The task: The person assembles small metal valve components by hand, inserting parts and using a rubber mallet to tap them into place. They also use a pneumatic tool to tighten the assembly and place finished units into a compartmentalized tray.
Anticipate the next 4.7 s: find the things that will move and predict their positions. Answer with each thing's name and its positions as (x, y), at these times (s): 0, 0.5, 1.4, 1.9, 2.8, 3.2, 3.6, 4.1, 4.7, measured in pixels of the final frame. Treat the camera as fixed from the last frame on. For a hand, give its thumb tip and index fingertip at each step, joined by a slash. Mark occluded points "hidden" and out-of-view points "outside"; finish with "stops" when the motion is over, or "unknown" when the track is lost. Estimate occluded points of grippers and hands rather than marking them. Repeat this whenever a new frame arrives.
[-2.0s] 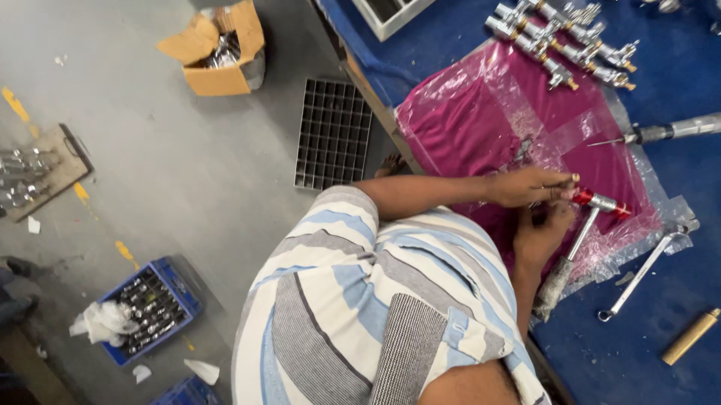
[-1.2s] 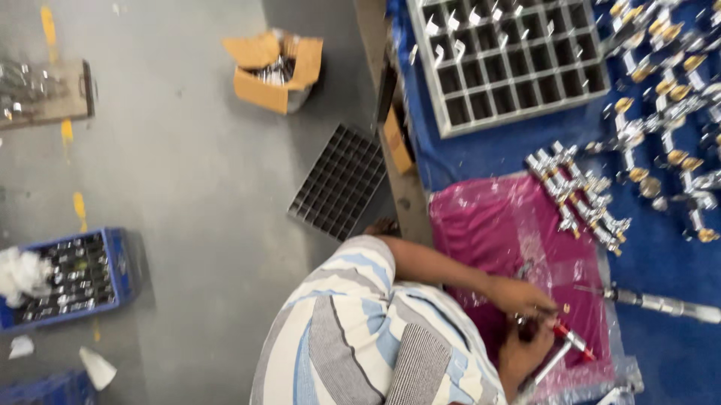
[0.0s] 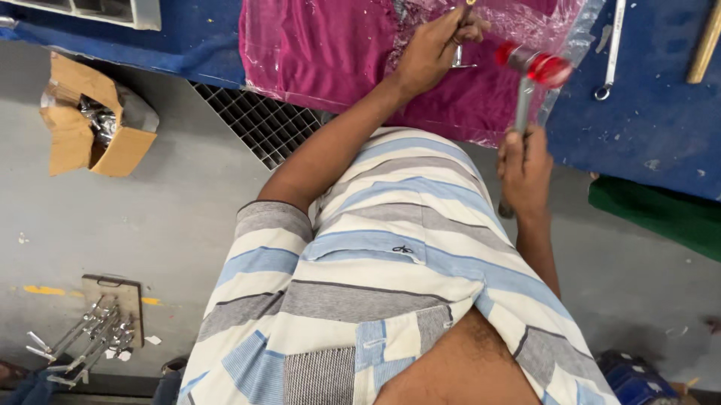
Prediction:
red-headed mallet: (522, 118) (494, 118) (547, 52) stops
pneumatic screwdriver: outside outside outside outside outside outside outside outside (567, 160)
chrome valve with handle: (460, 39) (452, 46) (431, 38) (422, 37) (466, 60) (455, 61) (384, 37) (378, 84) (450, 111)
left hand: (462, 25)/(480, 8) (440, 42)/(466, 36) (420, 15)/(432, 8) (336, 18)/outside (451, 55)/(461, 43) (447, 72)/(465, 33) (385, 36)/(393, 20) (375, 48)/(397, 70) (456, 78)/(460, 98)
right hand: (511, 128)/(507, 133) (486, 144)/(486, 150) (428, 52)/(446, 23) (421, 55)/(429, 29) (462, 85)/(482, 59) (434, 86)/(467, 49) outside outside (544, 131)/(540, 133)

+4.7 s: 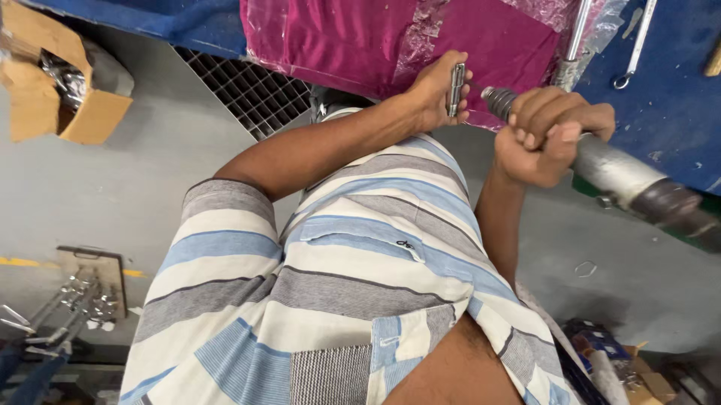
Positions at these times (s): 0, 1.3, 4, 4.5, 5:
pneumatic screwdriver: (603, 163) (561, 133) outside stops
chrome valve with handle: (456, 90) (473, 114) hidden hidden hidden
left hand: (465, 55)/(468, 77) (481, 78)/(484, 101) (435, 89)/(430, 78) (420, 53)/(414, 40) (398, 1)/outside
right hand: (567, 125)/(561, 125) (549, 111)/(548, 114) unknown

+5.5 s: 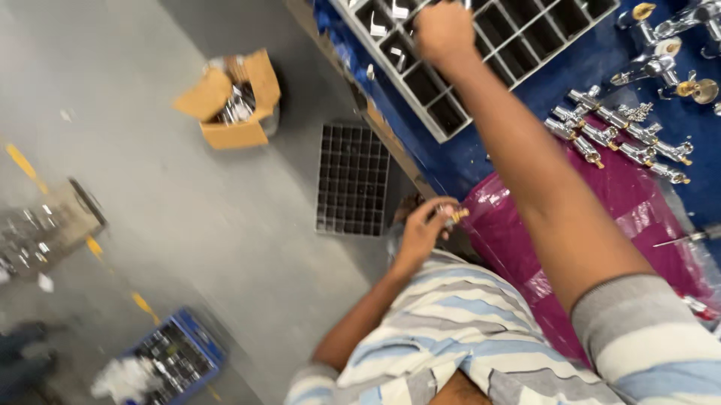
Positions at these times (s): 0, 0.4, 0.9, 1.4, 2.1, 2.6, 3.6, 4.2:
pneumatic screwdriver: (706, 234) (706, 234) (706, 234) hidden hidden hidden hidden outside
chrome valve body with brass stem: (451, 216) (438, 221) (510, 255) (615, 345) (627, 353) (606, 301) (541, 255) (502, 232)
chrome valve handle: hidden (446, 26) (569, 289) (601, 354) (622, 351) (595, 318) (542, 242) (494, 244)
left hand: (450, 209)/(456, 204) (441, 222)/(447, 213) (504, 263)/(517, 249) (583, 331)/(618, 335) (599, 341)/(628, 339) (594, 296)/(607, 293) (541, 250)/(548, 252) (509, 218)/(511, 238)
right hand: (418, 32)/(423, 33) (454, 26)/(460, 19) (599, 290)/(575, 271) (606, 368)/(601, 349) (625, 358)/(618, 334) (574, 318)/(627, 318) (632, 304)/(655, 300) outside/(706, 173)

